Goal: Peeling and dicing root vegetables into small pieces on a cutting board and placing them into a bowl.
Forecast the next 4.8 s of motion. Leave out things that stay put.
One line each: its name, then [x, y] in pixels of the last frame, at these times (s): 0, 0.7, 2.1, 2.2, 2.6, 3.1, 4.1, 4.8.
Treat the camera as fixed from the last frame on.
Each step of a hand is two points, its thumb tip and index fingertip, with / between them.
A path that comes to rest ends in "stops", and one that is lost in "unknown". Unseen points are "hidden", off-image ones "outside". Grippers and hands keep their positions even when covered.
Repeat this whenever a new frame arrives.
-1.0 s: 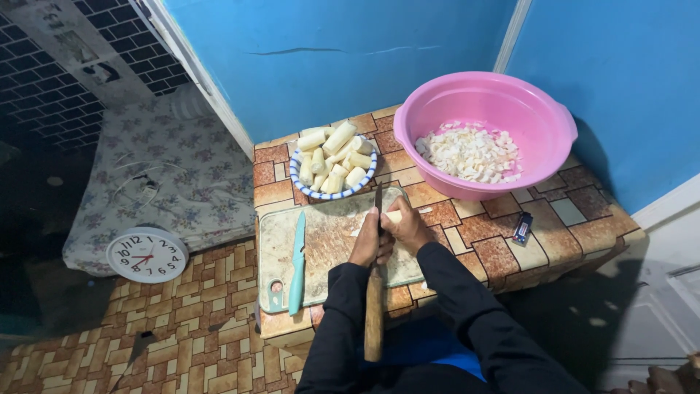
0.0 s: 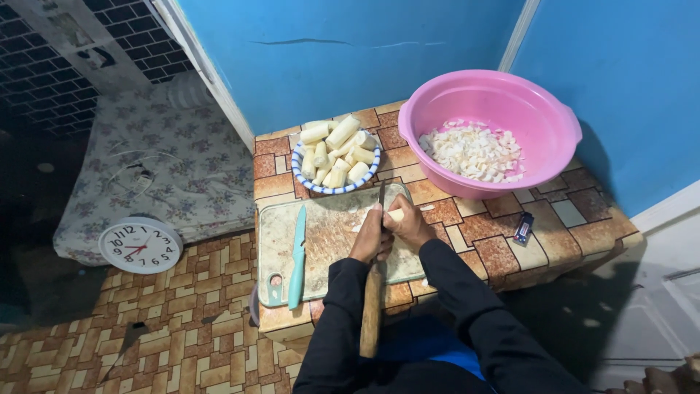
large knife with wooden handle: [374, 270] [373, 270] [375, 270] [376, 271] [377, 270] [385, 276] [407, 287] [407, 287]
peeled cassava stick: [394, 216] [393, 215] [397, 211] [396, 212] [396, 215] [406, 196] [423, 206] [424, 210]
small pile of diced cassava: [359, 223] [359, 223] [359, 223] [359, 223] [359, 223] [359, 223] [359, 223] [386, 218]
left hand: [381, 204]/[388, 226] [379, 204]/[387, 233] [378, 208]/[396, 228] [378, 208]/[398, 227] [379, 206]/[393, 226] [397, 211]/[391, 223] [374, 240]/[351, 222] [380, 215]/[376, 206]
right hand: [380, 214]/[391, 211] [380, 214]/[392, 211] [388, 206]/[396, 205] [385, 209]/[394, 208] [383, 214]/[392, 211] [399, 191]/[406, 197] [413, 198]/[424, 200] [416, 205]/[427, 206]

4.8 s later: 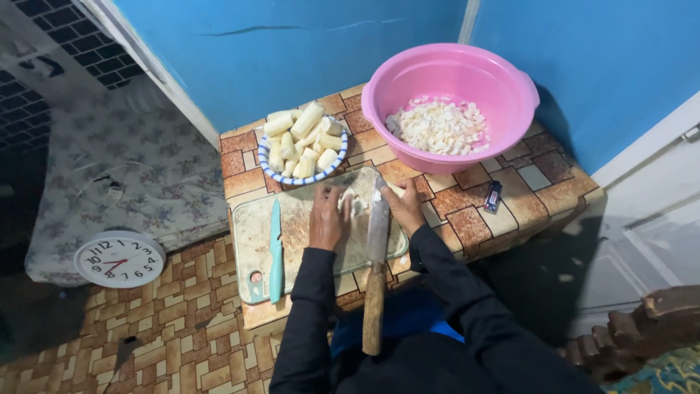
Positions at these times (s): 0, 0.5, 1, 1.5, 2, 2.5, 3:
left hand: [350, 200]/[345, 191] [358, 194]/[351, 188] [354, 192]/[352, 188] [355, 207]/[344, 197] [338, 201]/[334, 195] [333, 207]/[335, 201] [390, 261]/[366, 235]

